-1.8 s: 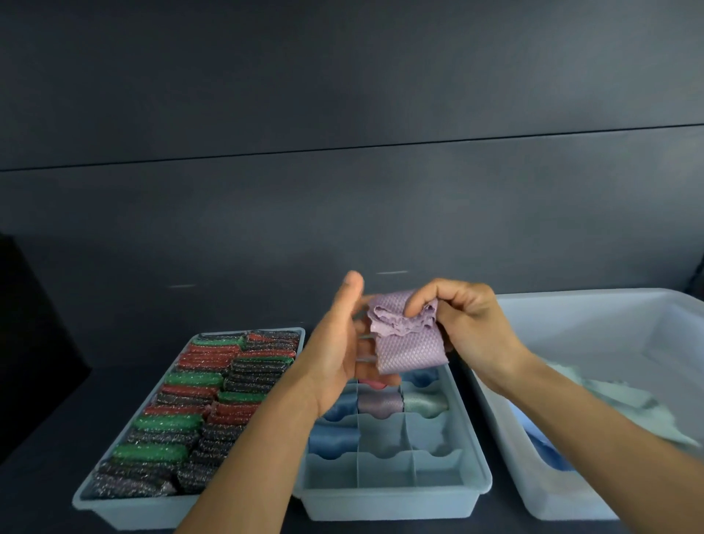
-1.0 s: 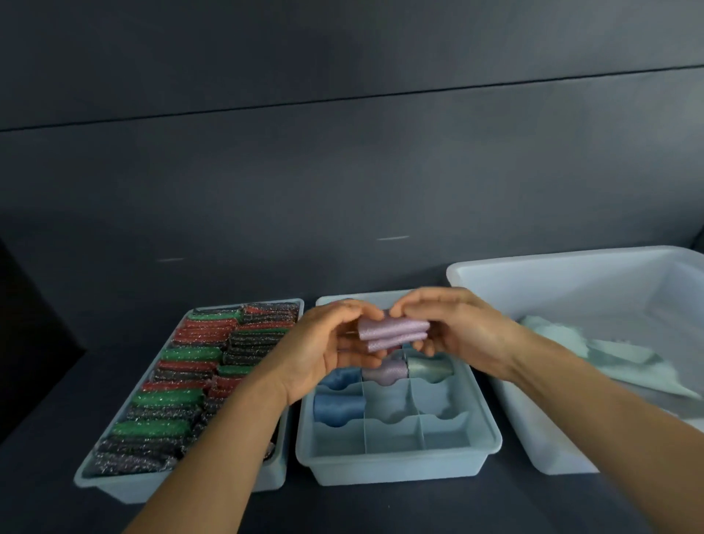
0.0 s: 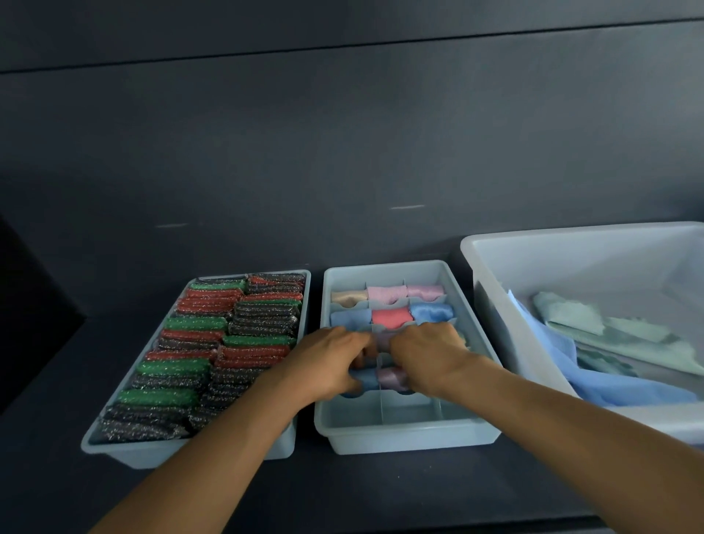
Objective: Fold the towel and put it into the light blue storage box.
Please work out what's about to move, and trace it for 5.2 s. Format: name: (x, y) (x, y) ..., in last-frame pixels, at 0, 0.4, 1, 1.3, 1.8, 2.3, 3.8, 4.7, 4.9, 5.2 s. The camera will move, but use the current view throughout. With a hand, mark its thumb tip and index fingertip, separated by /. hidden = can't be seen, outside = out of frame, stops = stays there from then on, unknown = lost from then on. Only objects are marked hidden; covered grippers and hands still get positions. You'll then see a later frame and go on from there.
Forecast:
lilac cloth: (392, 379) (408, 377) stops
light blue cloth: (583, 374) (583, 374) (560, 289) (557, 233) (448, 264) (429, 277) (473, 227) (459, 224) (439, 225) (405, 292)
left hand: (359, 390)/(368, 362) (414, 344)/(412, 329) (476, 276)/(479, 270) (491, 183)/(498, 189) (411, 195)/(422, 184) (394, 194)/(415, 179) (376, 251)/(369, 241) (436, 126)/(451, 109) (433, 79)/(456, 87) (442, 130)/(419, 110)
right hand: (380, 363)/(383, 340) (506, 254)/(495, 255) (533, 239)/(533, 237) (544, 164)/(518, 158) (491, 91)/(471, 114) (421, 152)/(438, 181) (509, 77)/(540, 103) (452, 115)/(442, 142) (455, 95)/(474, 79) (457, 166)/(478, 176)

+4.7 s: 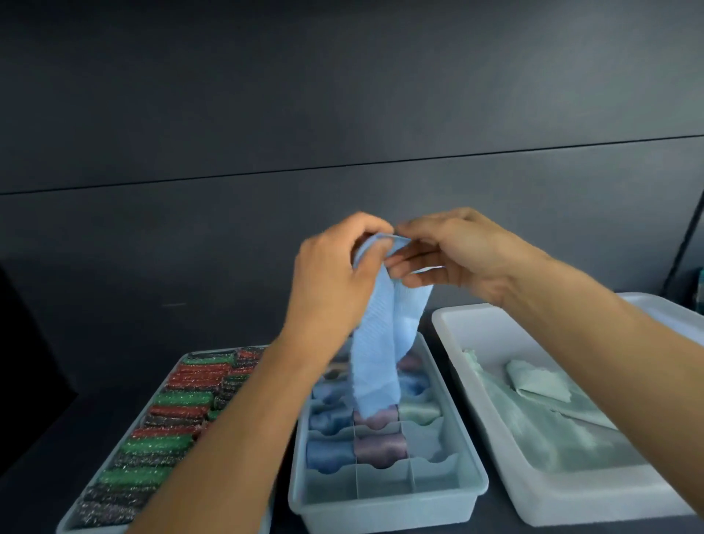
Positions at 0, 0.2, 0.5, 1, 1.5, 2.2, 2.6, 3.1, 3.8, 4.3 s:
light blue cloth: (383, 319) (359, 324) (340, 373) (381, 328) (396, 338) (393, 336) (374, 341) (399, 322) (381, 297) (373, 289)
left hand: (380, 238)/(389, 227) (375, 207)/(390, 214) (381, 244)/(365, 229) (298, 242)/(300, 255) (366, 266)/(360, 287) (353, 291)/(361, 284) (355, 258)/(359, 270) (391, 324)/(377, 326) (300, 304)/(311, 303) (249, 317)/(260, 311)
right hand: (393, 229)/(388, 247) (388, 221)/(403, 208) (396, 267)/(413, 275) (459, 295)/(466, 295) (416, 257)/(458, 288) (407, 275)/(401, 286) (420, 262)/(428, 236) (379, 239)/(400, 240) (427, 228)/(439, 238) (499, 254)/(462, 249)

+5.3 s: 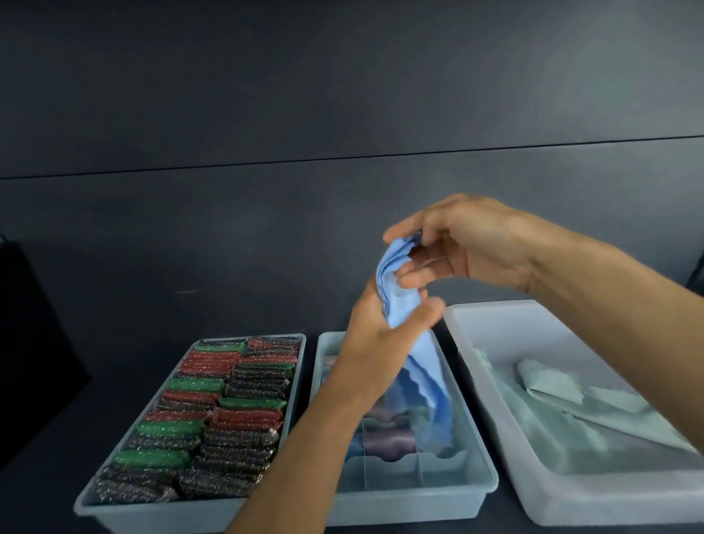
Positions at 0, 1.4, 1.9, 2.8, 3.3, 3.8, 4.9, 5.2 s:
light blue cloth: (418, 347) (378, 330) (394, 347) (388, 346) (406, 314) (395, 334) (433, 416) (446, 436)
left hand: (437, 305)/(425, 274) (358, 274)/(403, 299) (397, 297)/(415, 294) (387, 295)/(407, 302) (399, 295)/(396, 297) (390, 318)/(399, 324) (431, 430)/(433, 412) (442, 433)/(442, 418)
right hand: (422, 245)/(386, 246) (391, 364)/(390, 361) (412, 292)/(399, 271) (412, 330)/(379, 318) (404, 293)/(397, 292) (429, 318)/(392, 315) (441, 413)/(423, 377) (461, 335)/(452, 303)

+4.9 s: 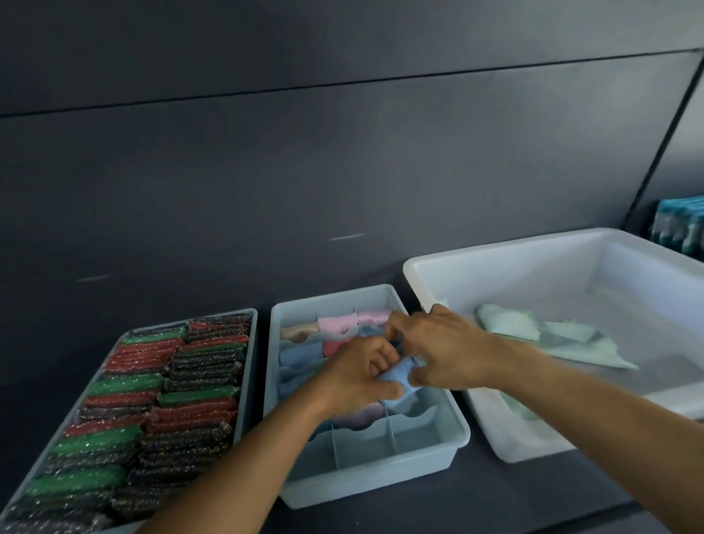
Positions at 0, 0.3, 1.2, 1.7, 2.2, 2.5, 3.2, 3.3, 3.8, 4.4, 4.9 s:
light blue cloth: (400, 378) (415, 395) (419, 398) (410, 398) stops
pale green cloth: (519, 407) (519, 407) (527, 376) (522, 269) hidden hidden hidden hidden (320, 218) (311, 292) (322, 280)
left hand: (399, 390)/(400, 372) (410, 391)/(410, 376) (396, 391)/(399, 394) (407, 268)/(374, 257) (362, 182)/(360, 169) (334, 187)/(325, 164) (329, 202)/(354, 156) (317, 186)/(312, 151) (357, 255)/(368, 289) (316, 248)/(341, 262) (310, 235)/(363, 268)
right hand: (409, 373)/(387, 338) (423, 289)/(412, 255) (453, 342)/(461, 338) (467, 235)/(444, 237) (411, 171)/(406, 178) (382, 165)/(386, 169) (345, 174)/(348, 163) (360, 166)/(353, 156) (368, 164)/(354, 160) (389, 292)/(343, 293) (355, 257)/(352, 264)

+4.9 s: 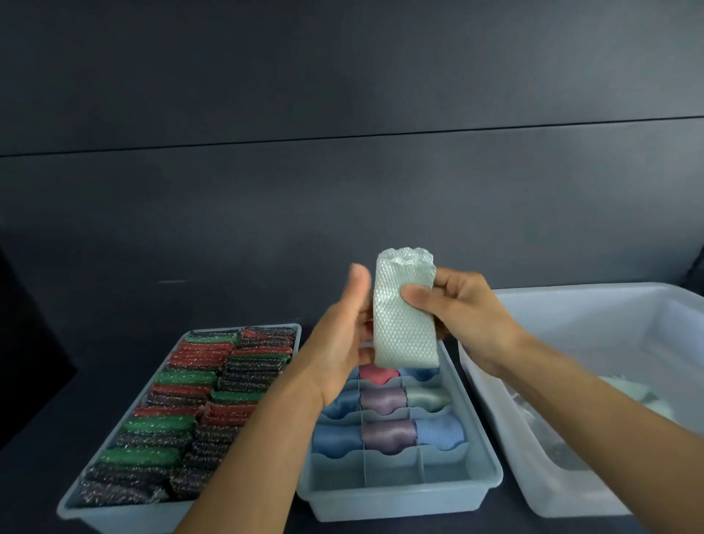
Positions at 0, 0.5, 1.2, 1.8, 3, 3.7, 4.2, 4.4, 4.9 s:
pale green cloth: (405, 308) (406, 322) (355, 369) (322, 460) hidden hidden hidden hidden (342, 475)
pale green cloth: (636, 396) (636, 396) (636, 396) (636, 396) (580, 390) (537, 305) (444, 288) (435, 302) (421, 333)
left hand: (366, 265)/(408, 298) (365, 276)/(396, 289) (341, 370)/(355, 350) (332, 463)/(338, 428) (499, 384)/(504, 359) (525, 266)/(519, 276) (439, 236)/(434, 237) (421, 244)/(421, 273) (400, 252)/(397, 246)
right hand: (403, 289)/(399, 294) (421, 302)/(407, 314) (383, 357)/(363, 350) (342, 475)/(348, 452) (563, 392)/(536, 352) (542, 262)/(531, 251) (462, 228)/(429, 241) (422, 241)/(403, 256) (437, 265)/(417, 269)

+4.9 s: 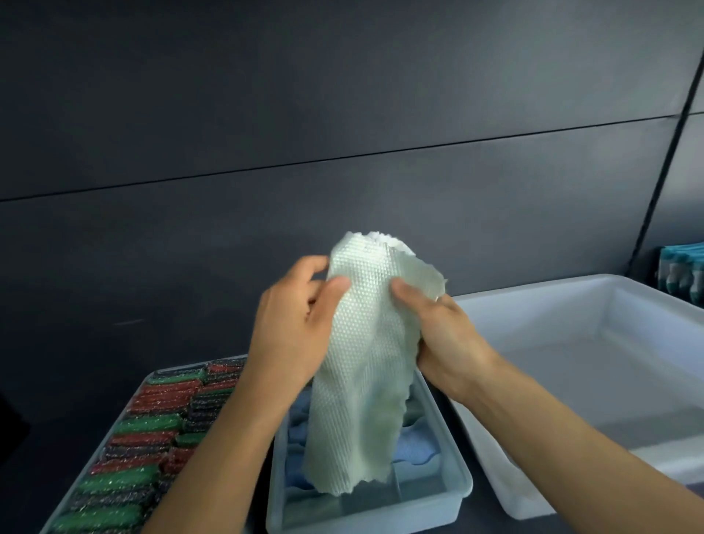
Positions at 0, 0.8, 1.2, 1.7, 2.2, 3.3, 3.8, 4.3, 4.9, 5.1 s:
pale green cloth: (365, 358) (357, 363) (350, 352) (356, 347) (347, 351) (356, 280) (382, 293) (362, 298) (369, 308) (356, 339)
left hand: (347, 276)/(346, 269) (324, 273)/(338, 264) (307, 251)/(318, 289) (299, 246)/(328, 265) (299, 244)/(312, 280) (277, 320)/(284, 311) (266, 327)/(271, 332) (289, 289)/(351, 291) (371, 306)/(394, 323) (351, 310)/(377, 316)
right hand: (387, 284)/(371, 289) (387, 298)/(412, 240) (387, 297)/(400, 305) (384, 257)/(415, 273) (377, 261)/(389, 216) (422, 236)/(409, 234) (488, 231)/(471, 236) (332, 229)/(341, 226) (367, 227)/(384, 222) (370, 337)/(371, 334)

